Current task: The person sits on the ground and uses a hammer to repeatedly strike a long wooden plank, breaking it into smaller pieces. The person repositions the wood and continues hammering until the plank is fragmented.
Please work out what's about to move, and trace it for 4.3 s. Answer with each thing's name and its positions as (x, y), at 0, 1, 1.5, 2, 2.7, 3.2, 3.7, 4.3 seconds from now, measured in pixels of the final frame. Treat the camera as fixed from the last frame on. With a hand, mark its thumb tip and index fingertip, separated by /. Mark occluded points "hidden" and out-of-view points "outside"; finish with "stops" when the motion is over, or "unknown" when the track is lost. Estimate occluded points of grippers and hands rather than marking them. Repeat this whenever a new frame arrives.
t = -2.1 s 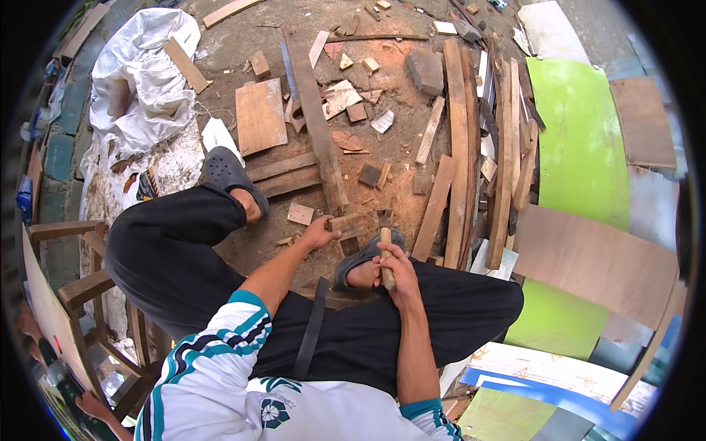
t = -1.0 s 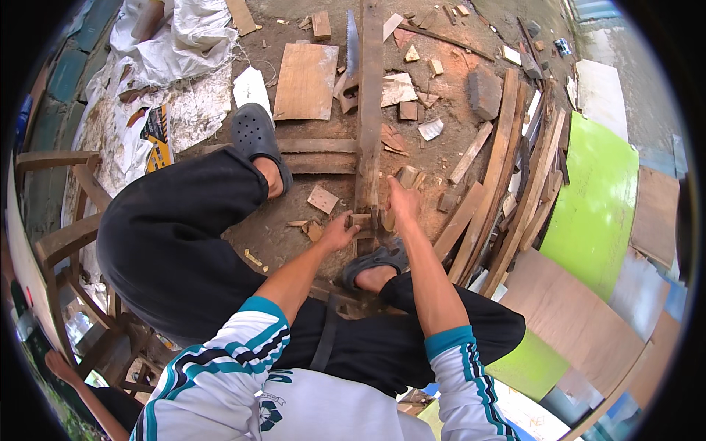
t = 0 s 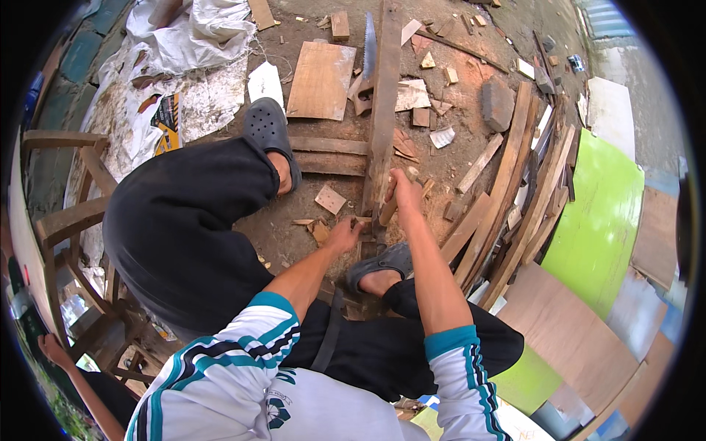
claw hammer with wooden handle: (389, 207) (400, 219) (387, 207) (377, 195) (364, 200) (369, 205) (384, 253) (375, 248)
long wooden plank: (384, 114) (384, 114) (368, 105) (368, 102) (371, 117) (372, 122) (378, 120) (392, 140)
left hand: (363, 222)/(353, 220) (364, 225)/(354, 214) (376, 157)/(364, 122) (381, 126)/(370, 102) (383, 133)/(365, 95) (371, 137)/(358, 94) (368, 140)/(363, 93) (383, 161)/(382, 152)
right hand: (392, 169)/(392, 185) (400, 203)/(398, 212) (379, 187)/(376, 201) (379, 178)/(367, 193) (373, 177)/(361, 192) (367, 193)/(360, 206) (372, 253)/(371, 263) (377, 260)/(369, 269)

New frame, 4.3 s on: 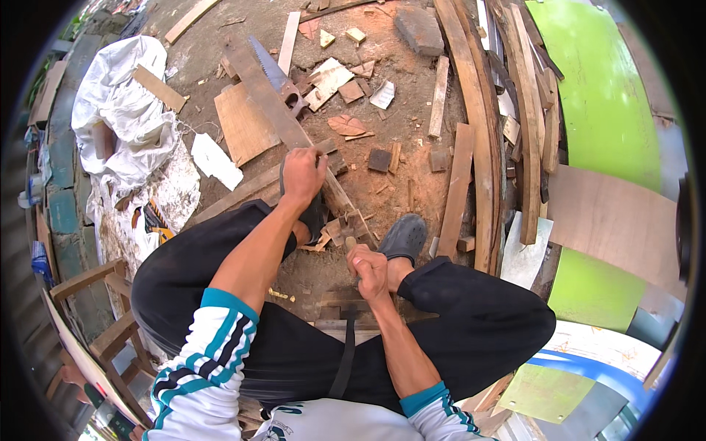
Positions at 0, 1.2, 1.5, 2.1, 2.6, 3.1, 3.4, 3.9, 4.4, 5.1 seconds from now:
claw hammer with wooden handle: (352, 248) (371, 276) (376, 277) (374, 268) (374, 280) (383, 281) (378, 278) (404, 272) (404, 275) (412, 278)
long wooden plank: (295, 137) (295, 137) (295, 137) (295, 137) (295, 137) (295, 137) (291, 163) (301, 167) (311, 169) (311, 176)
small rectangular wood block: (336, 232) (336, 232) (336, 232) (345, 226) (346, 225) (328, 275) (323, 284) stops
left hand: (327, 159)/(322, 152) (359, 210)/(359, 222) (348, 218)/(338, 218) (336, 213)/(322, 201) (353, 239)/(328, 222) (332, 271)/(317, 249) (346, 205)/(324, 208) (329, 200)/(319, 210) (349, 206)/(337, 204) (368, 223)/(339, 221)
right hand: (357, 259)/(357, 270) (376, 289)/(381, 302) (374, 279)/(374, 297) (369, 271)/(367, 292) (392, 268)/(384, 292) (406, 265)/(394, 290) (405, 266)/(395, 291) (429, 256)/(415, 280) (437, 255)/(422, 279) (445, 259)/(430, 282)

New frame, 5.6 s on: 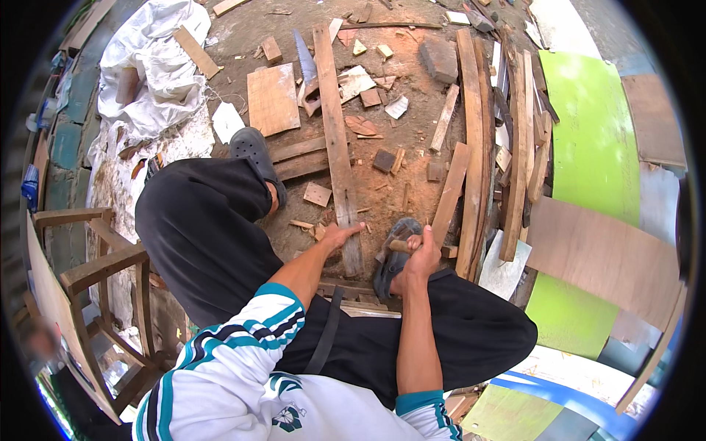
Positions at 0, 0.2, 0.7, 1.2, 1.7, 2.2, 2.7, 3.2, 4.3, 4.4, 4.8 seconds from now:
claw hammer with wooden handle: (398, 245) (397, 219) (379, 216) (353, 224) (368, 226) (377, 227) (373, 192) (373, 192) (378, 179) (376, 175) (371, 181)
long wooden plank: (336, 138) (338, 139) (317, 129) (336, 119) (434, 103) (396, 100) (353, 98) (343, 102) (338, 102) stops
left hand: (362, 226)/(348, 226) (361, 233)/(339, 227) (315, 230)/(291, 221) (310, 223)/(293, 212) (341, 166)/(328, 144) (328, 165)/(320, 146) (326, 179)/(315, 152) (327, 179)/(319, 150) stops
right hand: (430, 226)/(416, 245) (420, 205)/(404, 223) (376, 207)/(377, 207) (343, 217)/(344, 219) (359, 216)/(360, 219) (368, 227)/(369, 231) (365, 205)/(375, 217) (370, 207)/(378, 215) (369, 193)/(376, 202) (366, 188)/(373, 194) (363, 193)/(371, 199)

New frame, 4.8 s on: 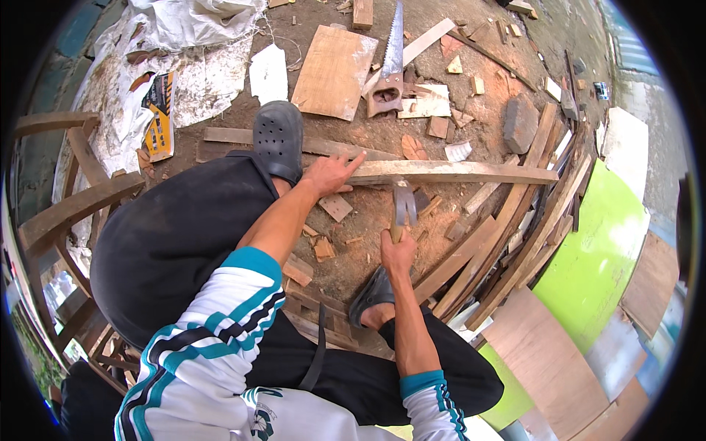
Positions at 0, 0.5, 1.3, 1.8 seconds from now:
claw hammer with wooden handle: (399, 220) (409, 222) (396, 224) (410, 230)

